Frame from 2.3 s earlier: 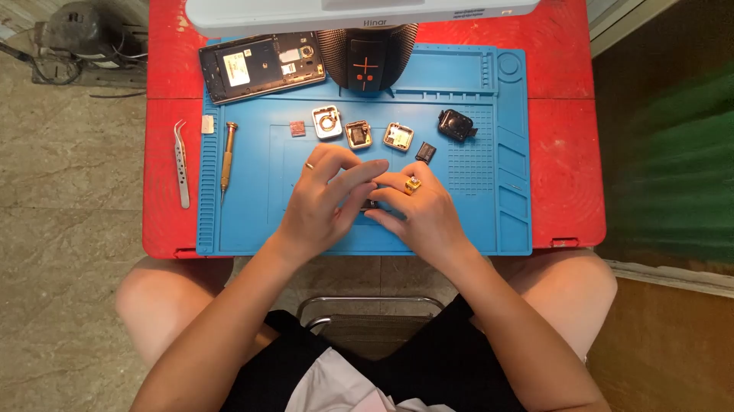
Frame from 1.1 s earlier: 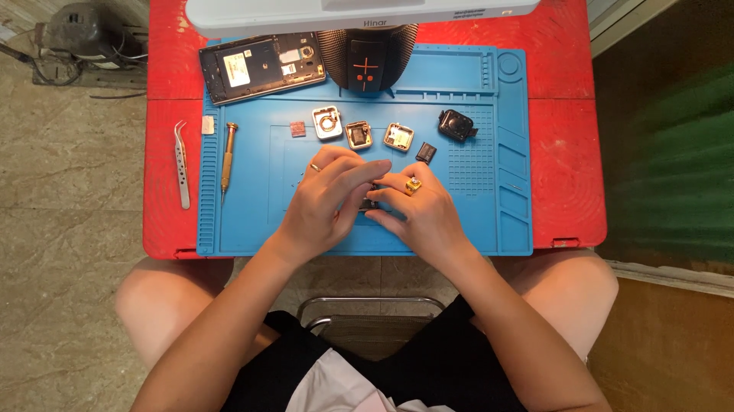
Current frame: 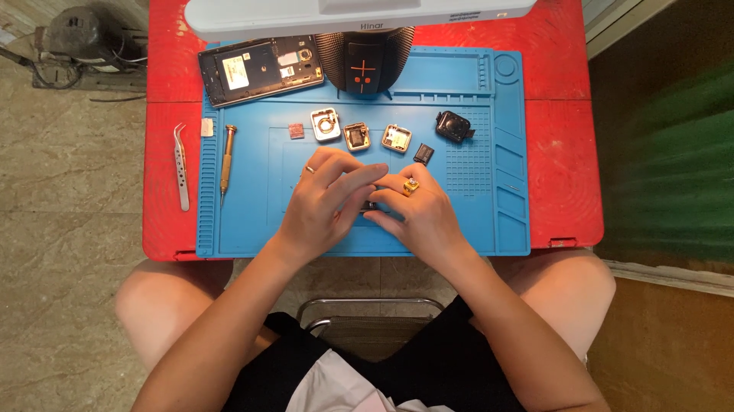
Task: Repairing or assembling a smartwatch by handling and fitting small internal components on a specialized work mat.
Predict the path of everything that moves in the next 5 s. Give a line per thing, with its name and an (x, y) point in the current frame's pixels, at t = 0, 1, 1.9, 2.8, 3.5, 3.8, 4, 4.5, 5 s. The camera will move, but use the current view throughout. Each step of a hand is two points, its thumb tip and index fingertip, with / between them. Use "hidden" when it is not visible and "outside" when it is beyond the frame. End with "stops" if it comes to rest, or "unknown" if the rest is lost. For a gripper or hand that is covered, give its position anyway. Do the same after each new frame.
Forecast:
gold precision screwdriver with dark cap: hidden hidden (268, 144) (337, 169) (342, 173) (344, 174) stops
left hand: (368, 181)/(385, 166) (369, 183)/(384, 165) (275, 150)/(249, 108) (353, 178)/(319, 134) (354, 175)/(321, 134) (353, 177)/(323, 137) (356, 181)/(326, 141) (363, 184)/(348, 155) (356, 176)/(357, 150)

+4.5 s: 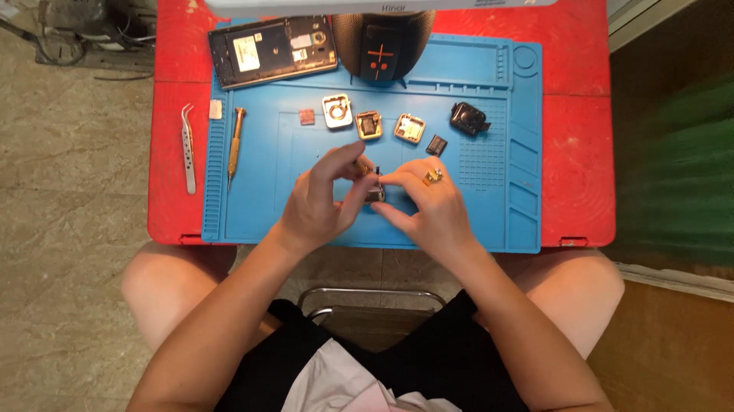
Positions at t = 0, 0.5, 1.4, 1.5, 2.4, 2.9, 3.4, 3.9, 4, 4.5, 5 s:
left hand: (374, 173)/(362, 142) (368, 163)/(371, 136) (373, 168)/(379, 145) (375, 170)/(384, 149) (367, 172)/(385, 152) (378, 175)/(389, 152) (375, 173)/(385, 153) (372, 170)/(384, 151) (374, 171)/(387, 152) stops

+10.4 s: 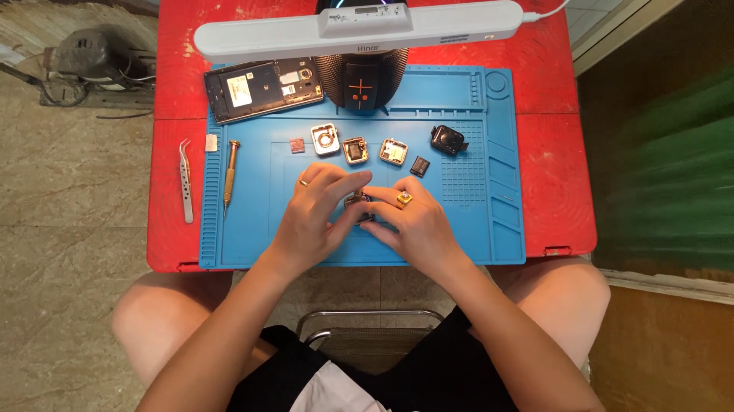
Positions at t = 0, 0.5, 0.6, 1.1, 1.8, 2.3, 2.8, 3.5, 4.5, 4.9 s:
gold precision screwdriver with dark cap: (357, 193) (281, 161) (269, 159) (268, 168) (344, 188) (345, 189) (347, 192) (348, 188) (352, 188) hidden
left hand: (363, 200)/(370, 174) (290, 163)/(262, 125) (274, 162)/(252, 122) (273, 170)/(250, 131) (344, 191)/(326, 156) (346, 194)/(328, 159) (348, 198)/(330, 162) (355, 190)/(354, 167) (358, 190)/(360, 169) (358, 192)/(367, 172)

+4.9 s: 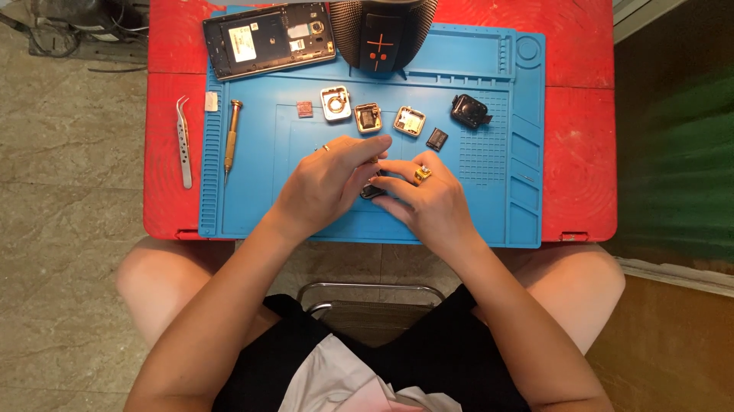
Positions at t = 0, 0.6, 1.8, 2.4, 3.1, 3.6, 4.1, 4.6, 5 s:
left hand: (373, 163)/(385, 142) (375, 161)/(397, 145) (382, 159)/(401, 146) (384, 160)/(398, 143) (389, 164)/(399, 141) (380, 159)/(398, 144) (385, 164)/(405, 146) (389, 167)/(401, 149) (379, 161)/(401, 143)

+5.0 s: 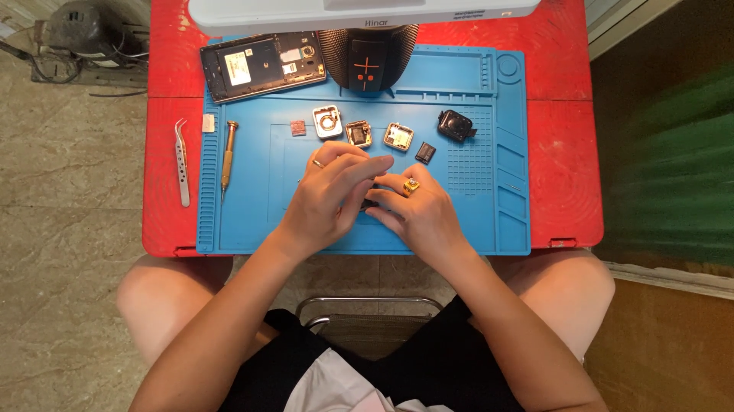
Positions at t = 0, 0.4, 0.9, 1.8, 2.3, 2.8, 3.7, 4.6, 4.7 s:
gold precision screwdriver with dark cap: hidden hidden hidden hidden hidden hidden hidden (312, 154) (281, 144)
left hand: (369, 176)/(389, 159) (369, 177)/(386, 158) (370, 177)/(390, 162) (369, 176)/(388, 161) (369, 172)/(387, 155) (371, 175)/(386, 154) (373, 178)/(389, 162) (316, 157)/(301, 123) (285, 144)/(262, 105)

